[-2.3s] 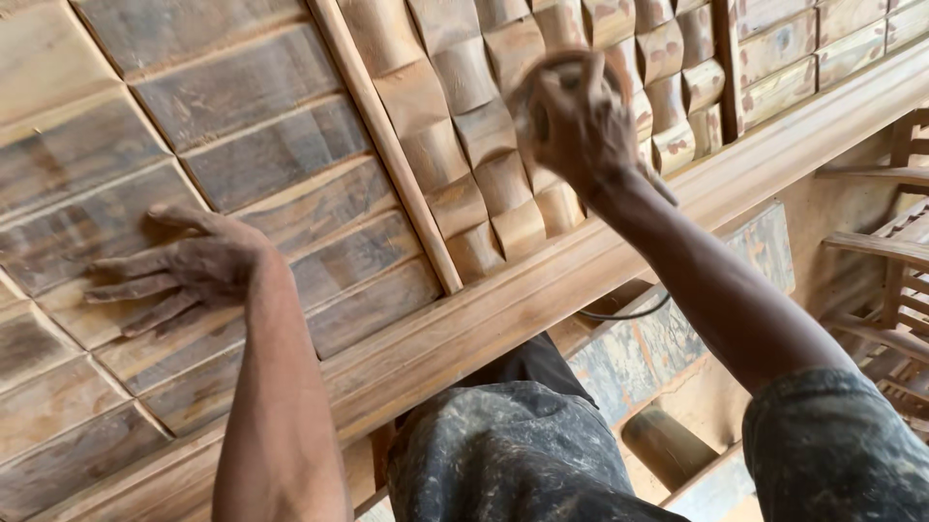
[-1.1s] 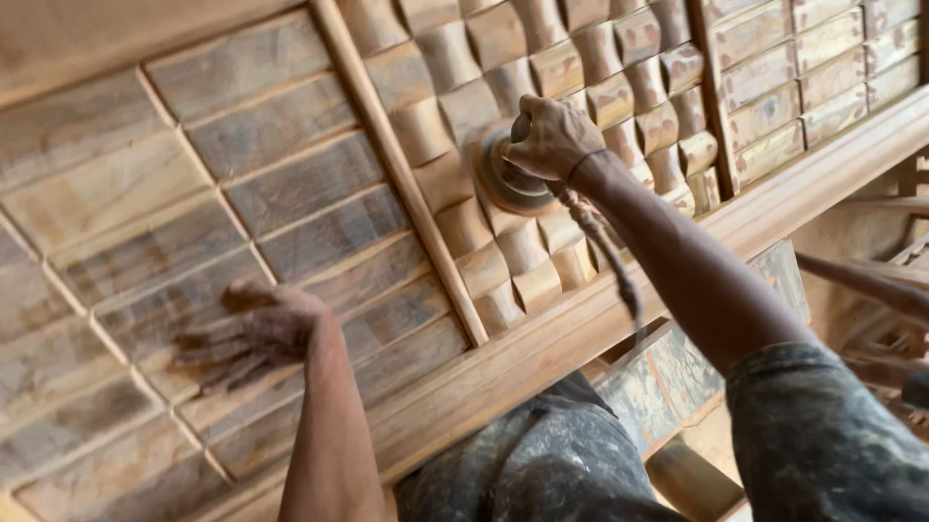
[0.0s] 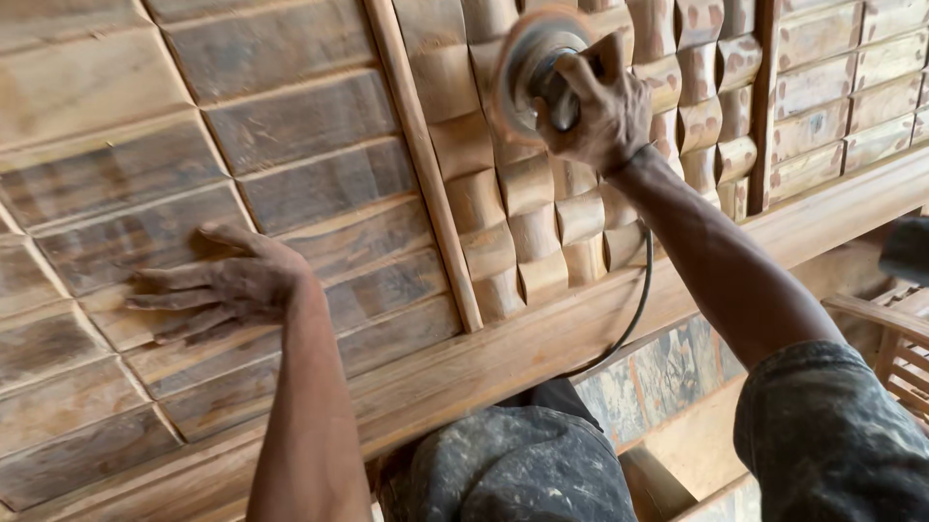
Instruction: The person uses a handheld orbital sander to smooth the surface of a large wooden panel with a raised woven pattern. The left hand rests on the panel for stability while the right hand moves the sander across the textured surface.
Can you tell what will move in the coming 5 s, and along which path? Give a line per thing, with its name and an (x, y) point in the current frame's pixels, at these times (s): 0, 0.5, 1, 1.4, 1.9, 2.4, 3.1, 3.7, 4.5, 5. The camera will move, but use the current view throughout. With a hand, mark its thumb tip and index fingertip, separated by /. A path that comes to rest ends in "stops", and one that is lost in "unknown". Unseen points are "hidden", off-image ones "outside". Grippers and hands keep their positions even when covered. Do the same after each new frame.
handheld orbital sander: (549, 75) (566, 84) (561, 88) (604, 98) (583, 39) (546, 38) (542, 93) (529, 66) (548, 38) (573, 18)
left hand: (198, 226)/(131, 279) (201, 221)/(133, 280) (202, 226)/(131, 283) (207, 226)/(140, 280) (209, 226)/(139, 280) (201, 231)/(130, 287) (205, 233)/(140, 288) (205, 234)/(140, 289) (220, 231)/(155, 284) (219, 230)/(148, 287)
right hand: (545, 103)/(563, 71) (566, 116)/(578, 82) (563, 117)/(568, 84) (577, 104)/(601, 75) (566, 43)/(586, 24) (551, 28)/(564, 17) (552, 72)/(574, 56) (544, 44)/(571, 25) (547, 20)/outside outside

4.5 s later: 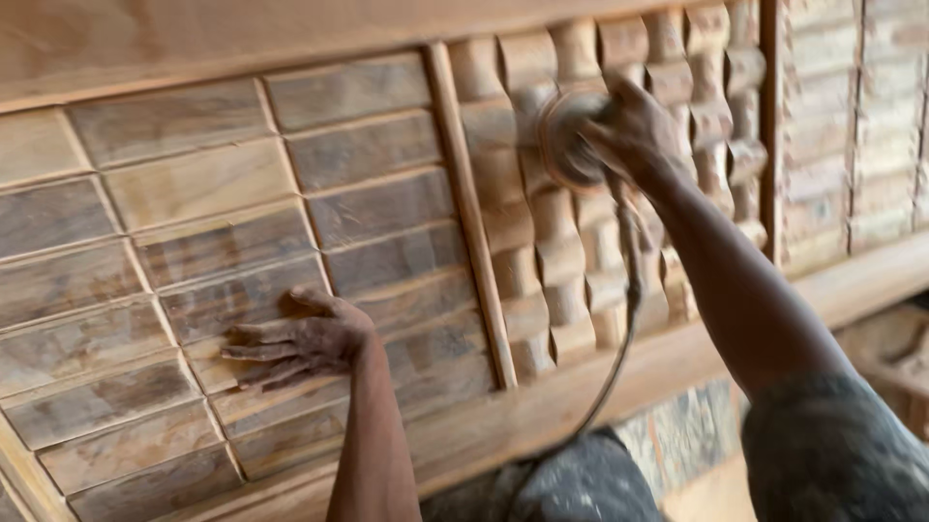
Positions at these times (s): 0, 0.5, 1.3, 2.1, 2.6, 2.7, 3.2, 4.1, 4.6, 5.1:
handheld orbital sander: (581, 135) (603, 119) (585, 64) (595, 75) (578, 80) (599, 70) (569, 103) (595, 143) (533, 94) (643, 75)
left hand: (288, 289)/(228, 334) (287, 288)/(222, 337) (274, 289)/(212, 339) (256, 301)/(201, 347) (267, 296)/(205, 345) (270, 295)/(210, 342) (266, 293)/(208, 341) (284, 288)/(222, 337) (272, 302)/(214, 350) (283, 301)/(226, 346)
right hand: (580, 121)/(597, 96) (591, 89)/(604, 65) (592, 75)/(603, 50) (589, 94)/(596, 71) (553, 87)/(548, 42) (564, 90)/(556, 42) (572, 85)/(583, 71) (594, 133)/(612, 122) (523, 55)/(543, 44) (622, 64)/(650, 45)

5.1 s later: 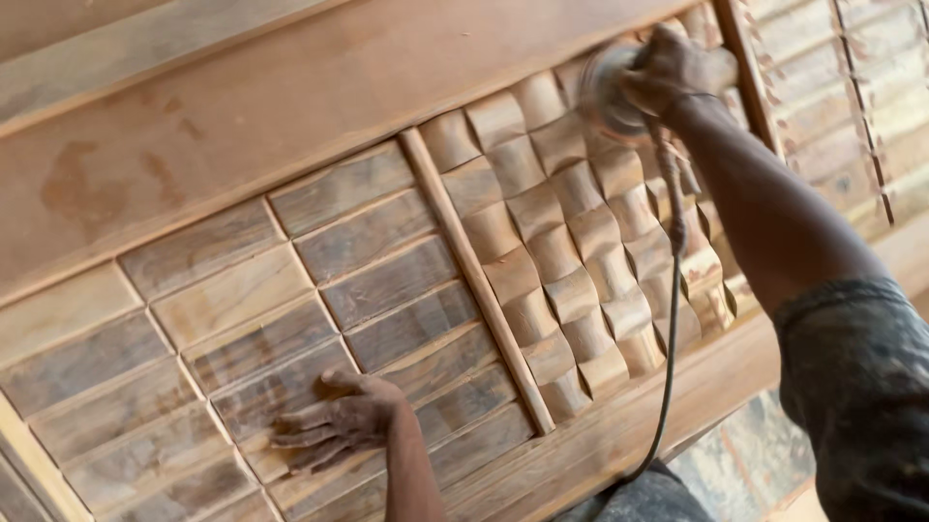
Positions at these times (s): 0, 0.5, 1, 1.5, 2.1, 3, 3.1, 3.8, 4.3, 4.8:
handheld orbital sander: (621, 90) (577, 110) (599, 102) (587, 106) (600, 101) (620, 43) (594, 50) (548, 66) (602, 101) (597, 162)
left hand: (320, 374)/(276, 426) (315, 381)/(272, 435) (319, 382)/(275, 438) (318, 381)/(274, 434) (322, 379)/(277, 433) (309, 380)/(265, 437) (305, 382)/(261, 438) (282, 399)/(239, 449) (291, 382)/(246, 435) (300, 373)/(255, 426)
right hand: (598, 85)/(621, 61) (570, 89)/(586, 63) (588, 90)/(602, 65) (576, 89)/(589, 64) (589, 89)/(600, 63) (627, 42)/(631, 7) (602, 52)/(606, 19) (556, 79)/(558, 59) (584, 109)/(596, 77) (602, 145)/(619, 135)

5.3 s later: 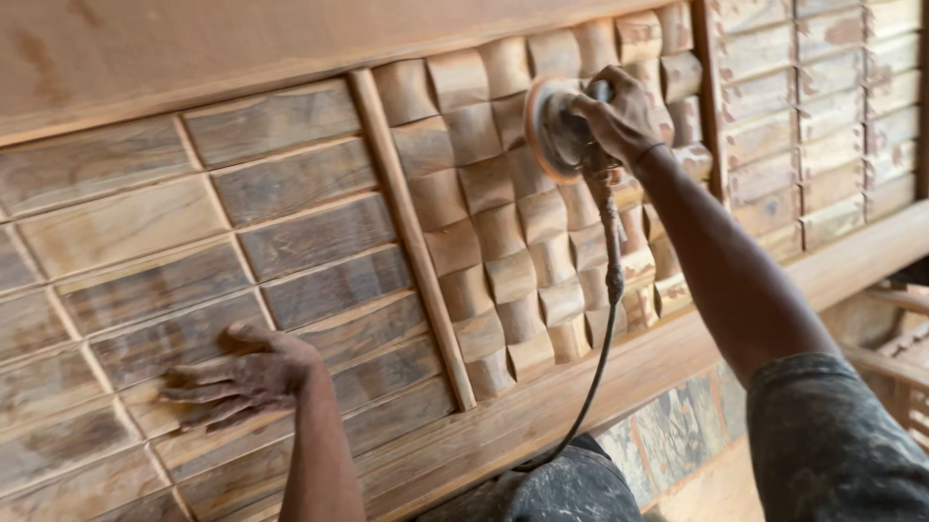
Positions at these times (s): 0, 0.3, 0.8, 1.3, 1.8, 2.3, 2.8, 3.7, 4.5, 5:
handheld orbital sander: (566, 128) (538, 89) (593, 168) (602, 169) (614, 126) (587, 121) (583, 135) (601, 215) (598, 156) (564, 233)
left hand: (223, 327)/(165, 380) (225, 326)/(165, 376) (222, 317)/(159, 372) (221, 325)/(161, 373) (210, 332)/(152, 383) (199, 337)/(138, 388) (204, 334)/(146, 383) (216, 323)/(155, 371) (217, 317)/(159, 368) (214, 315)/(174, 361)
right hand: (576, 102)/(589, 90) (549, 70)/(565, 59) (593, 145)/(608, 134) (606, 152)/(619, 141) (613, 121)/(634, 108) (577, 142)/(591, 114) (576, 150)/(594, 109) (588, 222)/(607, 198) (582, 152)/(596, 132) (573, 228)/(589, 217)

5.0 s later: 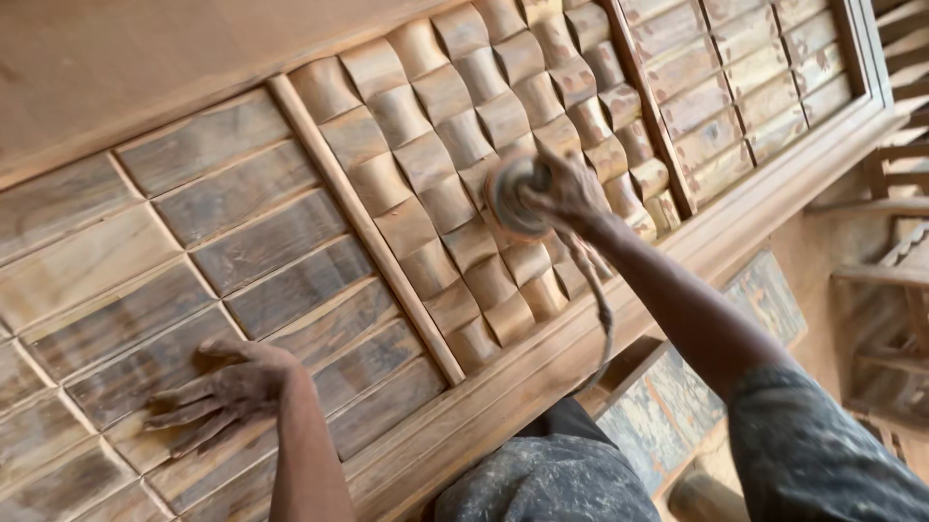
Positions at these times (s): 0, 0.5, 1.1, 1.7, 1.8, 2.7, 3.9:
handheld orbital sander: (523, 196) (544, 197) (512, 133) (554, 218) (543, 226) (571, 209) (556, 154)
left hand: (197, 342)/(167, 397) (204, 352)/(161, 412) (205, 353)/(182, 402) (200, 350)/(152, 412) (200, 349)/(207, 390) (189, 356)/(139, 415) (182, 346)/(125, 406)
right hand: (529, 188)/(543, 175) (555, 187)/(569, 176) (515, 139)/(530, 120) (548, 205)/(562, 194) (539, 210)/(549, 197) (551, 206)/(563, 189) (568, 182)/(565, 156)

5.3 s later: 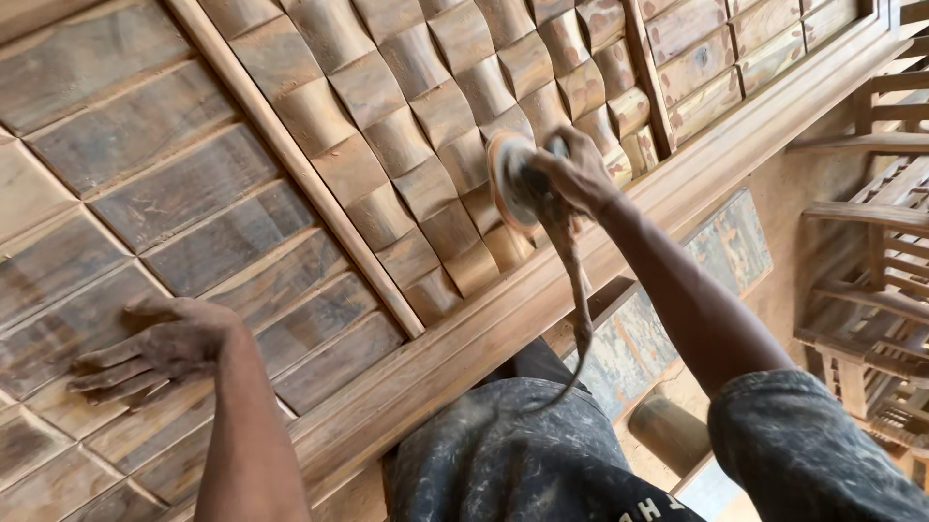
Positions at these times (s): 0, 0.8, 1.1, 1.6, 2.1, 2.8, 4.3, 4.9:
handheld orbital sander: (523, 180) (523, 167) (560, 144) (565, 161) (556, 153) (560, 180) (548, 175) (462, 144)
left hand: (127, 317)/(102, 368) (193, 305)/(139, 302) (150, 273)/(109, 327) (154, 260)/(141, 294) (142, 263)/(121, 302) (204, 278)/(117, 304) (364, 303)/(299, 294) (630, 186)/(592, 188)
right hand: (535, 166)/(549, 158) (525, 160)/(543, 142) (560, 144)/(574, 115) (558, 164)/(574, 140) (554, 163)/(574, 143) (563, 179)/(584, 166) (550, 174)/(552, 148) (469, 146)/(449, 141)

